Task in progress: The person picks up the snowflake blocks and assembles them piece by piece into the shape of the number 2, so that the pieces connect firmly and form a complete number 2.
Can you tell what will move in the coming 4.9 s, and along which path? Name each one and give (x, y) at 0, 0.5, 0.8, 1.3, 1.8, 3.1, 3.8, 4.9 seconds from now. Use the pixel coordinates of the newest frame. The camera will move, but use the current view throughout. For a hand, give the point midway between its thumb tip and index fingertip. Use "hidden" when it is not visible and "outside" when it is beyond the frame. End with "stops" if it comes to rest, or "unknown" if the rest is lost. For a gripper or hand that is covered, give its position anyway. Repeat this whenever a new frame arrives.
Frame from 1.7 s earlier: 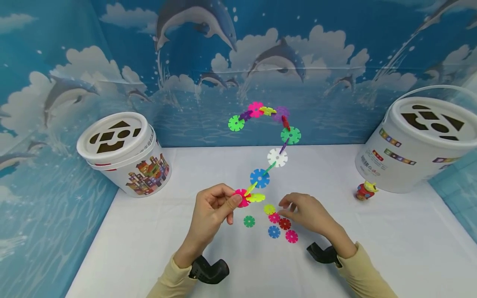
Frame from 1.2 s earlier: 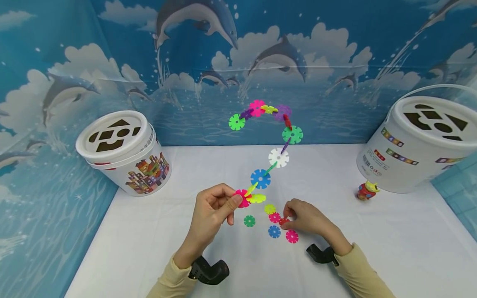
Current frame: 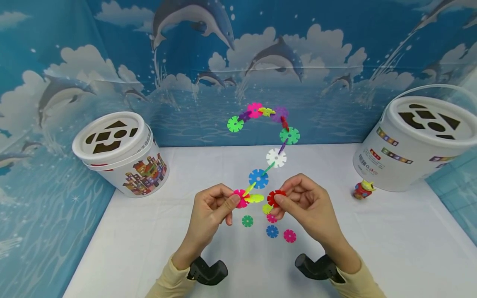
multicolored snowflake block assembly: (258, 179) (258, 180) (262, 183) (262, 183) (263, 186) (263, 176) (252, 181) (244, 176)
red snowflake block: (277, 199) (275, 200) (273, 202) (273, 203) (272, 204) (275, 195) (261, 199) (252, 195)
left hand: (246, 200) (247, 201) (249, 202) (250, 204) (251, 205) (264, 207) (268, 204) (260, 198)
right hand: (287, 196) (284, 198) (282, 200) (281, 202) (279, 203) (284, 195) (272, 199) (274, 208)

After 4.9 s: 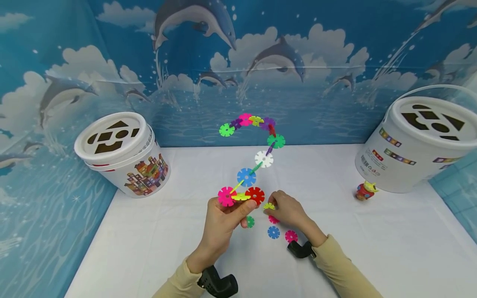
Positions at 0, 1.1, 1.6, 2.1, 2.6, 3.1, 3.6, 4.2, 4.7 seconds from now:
multicolored snowflake block assembly: (246, 177) (246, 177) (248, 178) (248, 179) (252, 184) (253, 185) (251, 179) (241, 174) (237, 175)
red snowflake block: (254, 196) (253, 196) (256, 198) (256, 199) (259, 202) (260, 202) (259, 196) (248, 192) (244, 192)
yellow snowflake block: (269, 207) (273, 198) (271, 199) (270, 199) (274, 202) (273, 202) (273, 197) (262, 194) (259, 194)
right hand: (275, 209) (281, 198) (282, 200) (282, 201) (285, 199) (285, 201) (285, 198) (277, 189) (276, 212)

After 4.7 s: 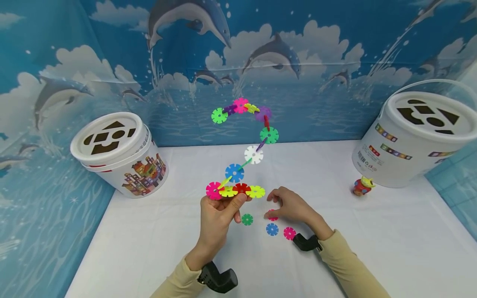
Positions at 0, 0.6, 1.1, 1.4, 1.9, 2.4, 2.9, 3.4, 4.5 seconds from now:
pink snowflake block: (273, 216) (272, 214) (275, 207) (274, 199) (272, 189) (272, 195) (272, 196) (273, 192) (277, 189)
right hand: (274, 209) (278, 215) (279, 210) (279, 200) (282, 186) (281, 193) (280, 195) (283, 194) (284, 191)

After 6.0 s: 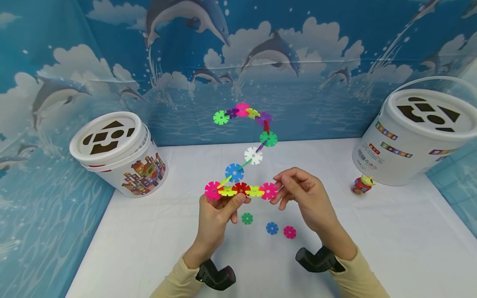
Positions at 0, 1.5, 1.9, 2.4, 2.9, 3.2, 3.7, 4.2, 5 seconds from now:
green snowflake block: (247, 219) (252, 216) (250, 218) (260, 207) (275, 192) (278, 191) (281, 190) (285, 192) (284, 194)
right hand: (285, 180) (256, 219) (254, 214) (277, 192) (285, 191) (287, 191) (290, 192) (293, 194) (291, 197)

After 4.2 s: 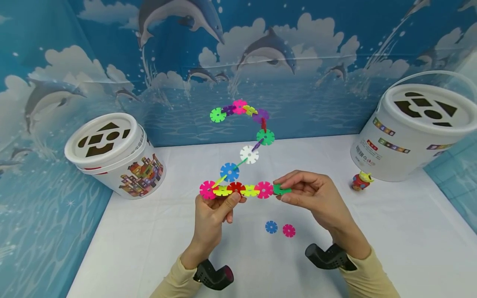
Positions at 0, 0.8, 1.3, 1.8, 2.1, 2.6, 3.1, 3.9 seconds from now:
green snowflake block: (282, 190) (281, 193) (279, 195) (276, 193) (275, 195) (279, 194) (275, 188) (270, 190)
left hand: (246, 190) (248, 192) (250, 196) (248, 193) (249, 195) (248, 192) (248, 190) (258, 195)

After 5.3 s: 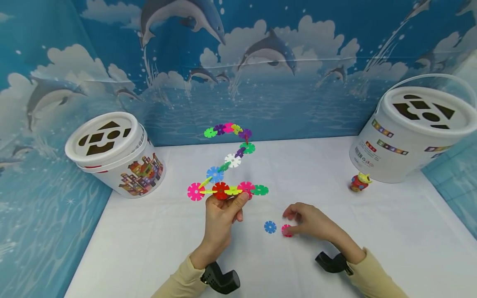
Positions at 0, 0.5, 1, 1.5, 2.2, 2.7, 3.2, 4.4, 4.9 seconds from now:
pink snowflake block: (287, 231) (288, 231) (284, 200) (282, 192) (275, 194) (272, 193) (273, 194) (276, 194) (278, 193)
right hand: (290, 225) (295, 230) (293, 199) (289, 185) (282, 190) (279, 191) (279, 192) (280, 191) (282, 194)

